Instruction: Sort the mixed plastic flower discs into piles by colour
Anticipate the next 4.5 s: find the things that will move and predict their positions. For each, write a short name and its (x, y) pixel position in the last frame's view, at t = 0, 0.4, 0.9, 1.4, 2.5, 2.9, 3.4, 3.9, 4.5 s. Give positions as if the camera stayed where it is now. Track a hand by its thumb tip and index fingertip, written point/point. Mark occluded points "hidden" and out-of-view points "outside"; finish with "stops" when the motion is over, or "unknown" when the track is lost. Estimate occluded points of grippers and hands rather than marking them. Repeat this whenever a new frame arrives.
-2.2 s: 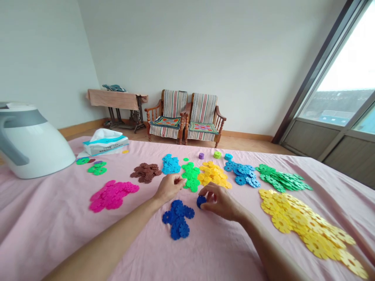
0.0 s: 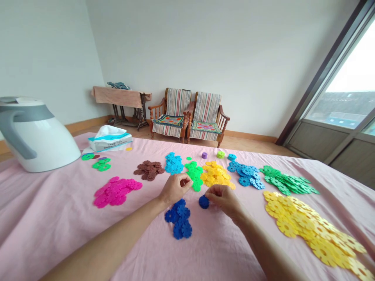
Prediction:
dark blue flower disc: hidden hidden hidden hidden (185, 213) (185, 213) (204, 202) (203, 202) hidden
left hand: (192, 183)/(192, 188) (195, 195)/(204, 193) (196, 197)/(206, 196) (197, 198)/(204, 201) (180, 179)/(184, 182) stops
right hand: (206, 194)/(208, 199) (218, 199)/(213, 198) (217, 202)/(211, 198) (224, 215)/(210, 222) (181, 220)/(176, 206) (188, 211)/(184, 212) (208, 197)/(209, 199) (205, 194)/(202, 198) (185, 213)/(182, 213)

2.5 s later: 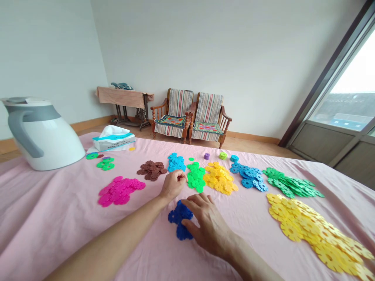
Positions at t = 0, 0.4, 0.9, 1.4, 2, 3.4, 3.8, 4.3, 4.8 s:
dark blue flower disc: (187, 214) (188, 214) (207, 203) (206, 203) hidden hidden hidden hidden hidden
dark blue flower disc: hidden hidden (187, 212) (187, 212) (188, 211) (207, 202) (207, 202) (207, 202) hidden
dark blue flower disc: hidden hidden hidden hidden hidden (190, 235) (190, 235) (190, 235) (206, 194)
right hand: (184, 221)/(179, 207) (191, 212)/(187, 212) (211, 198)/(212, 200) (208, 195)/(205, 199) (188, 214)/(185, 214) (212, 213)/(200, 199) (208, 211)/(199, 206) (195, 241)/(186, 227) (208, 194)/(206, 197)

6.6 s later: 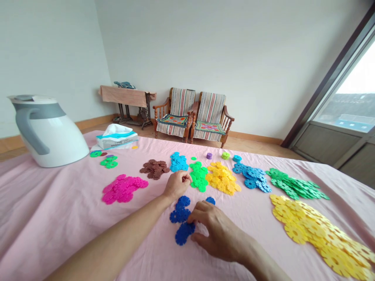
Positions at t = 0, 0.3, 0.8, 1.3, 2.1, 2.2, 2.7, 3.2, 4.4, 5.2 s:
dark blue flower disc: (190, 228) (191, 226) (211, 198) (211, 201) stops
dark blue flower disc: hidden hidden hidden hidden hidden hidden hidden hidden (181, 196) (171, 186)
left hand: (186, 181)/(192, 183) (186, 181)/(192, 183) (186, 181)/(192, 183) (186, 181)/(192, 183) (186, 181)/(192, 183) (187, 181)/(192, 184) (187, 181)/(192, 183) (186, 181)/(192, 183) (184, 202)/(184, 198) (171, 191)/(177, 188)
right hand: (196, 236)/(188, 229) (195, 236)/(188, 225) (215, 194)/(218, 198) (215, 194)/(214, 197) (211, 210)/(202, 196) (211, 210)/(202, 196) (217, 209)/(207, 191) (214, 210)/(205, 193) (218, 187)/(222, 196) (218, 191)/(219, 196)

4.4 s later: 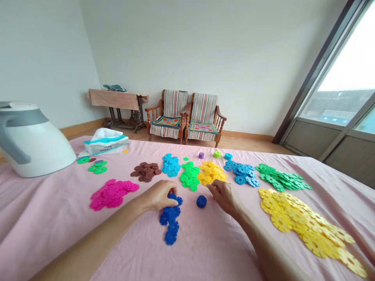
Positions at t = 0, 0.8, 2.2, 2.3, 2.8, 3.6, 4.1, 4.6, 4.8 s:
dark blue flower disc: (172, 197) (162, 188) (159, 189) (159, 190) (173, 190) (201, 198) (201, 198) (201, 198) hidden
dark blue flower disc: hidden hidden hidden hidden hidden hidden (176, 198) (186, 195) (200, 193)
left hand: (175, 203)/(175, 199) (162, 193)/(168, 189) (159, 193)/(160, 191) (159, 193)/(160, 191) (172, 195)/(174, 191) (196, 193)/(201, 192) (172, 202)/(180, 197) (182, 200)/(187, 195) (195, 197)/(200, 192)
right hand: (209, 185)/(213, 194) (209, 190)/(210, 194) (218, 211)/(204, 215) (217, 210)/(204, 214) (216, 197)/(212, 201) (214, 195)/(211, 196) stops

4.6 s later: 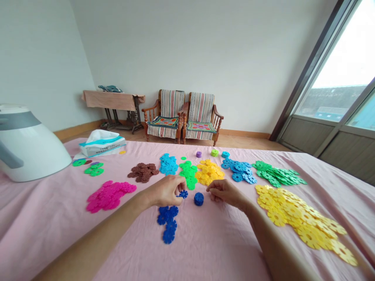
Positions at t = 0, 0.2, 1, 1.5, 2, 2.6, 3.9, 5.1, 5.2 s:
dark blue flower disc: (183, 194) (197, 192) (199, 196) (199, 196) (199, 196) (199, 196) hidden hidden hidden
dark blue flower disc: hidden hidden hidden hidden (177, 201) (178, 199) (199, 196) stops
left hand: (179, 199)/(184, 194) (192, 196)/(197, 191) (186, 200)/(191, 204) (187, 201)/(191, 207) (178, 196)/(181, 194) (175, 202)/(178, 200) (186, 196)/(190, 198) (171, 199)/(178, 201) (171, 195)/(178, 195)
right hand: (210, 192)/(207, 194) (210, 192)/(208, 194) (214, 202)/(210, 207) (213, 203)/(208, 208) (214, 196)/(209, 199) (214, 194)/(209, 198) stops

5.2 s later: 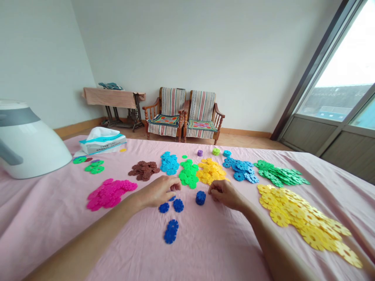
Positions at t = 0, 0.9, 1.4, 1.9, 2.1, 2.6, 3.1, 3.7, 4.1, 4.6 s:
stack of dark blue flower discs: (200, 198) (200, 198) (200, 198) (200, 198) (200, 198) (200, 198) (196, 197) (188, 197) stops
dark blue flower disc: (172, 198) (183, 193) (202, 192) (201, 194) (201, 194) (200, 195) (196, 193) hidden hidden hidden
dark blue flower disc: (178, 205) (178, 205) (178, 205) (178, 205) (178, 205) (176, 203) (173, 193) (185, 189) (186, 192) (187, 192)
left hand: (172, 194)/(179, 194) (179, 200)/(184, 192) (200, 197)/(205, 192) (199, 199)/(205, 192) (184, 198)/(190, 195) (173, 209)/(180, 204) (168, 197)/(175, 195) (182, 193)/(188, 187) (184, 196)/(191, 189) (171, 198)/(184, 203)
right hand: (214, 192)/(210, 195) (214, 189)/(209, 191) (215, 187)/(209, 188) (215, 188)/(209, 189) (214, 191)/(209, 193) (209, 203)/(201, 196) (206, 202)/(202, 201) (197, 200)/(193, 200) (197, 200)/(192, 200) (207, 201)/(193, 202)

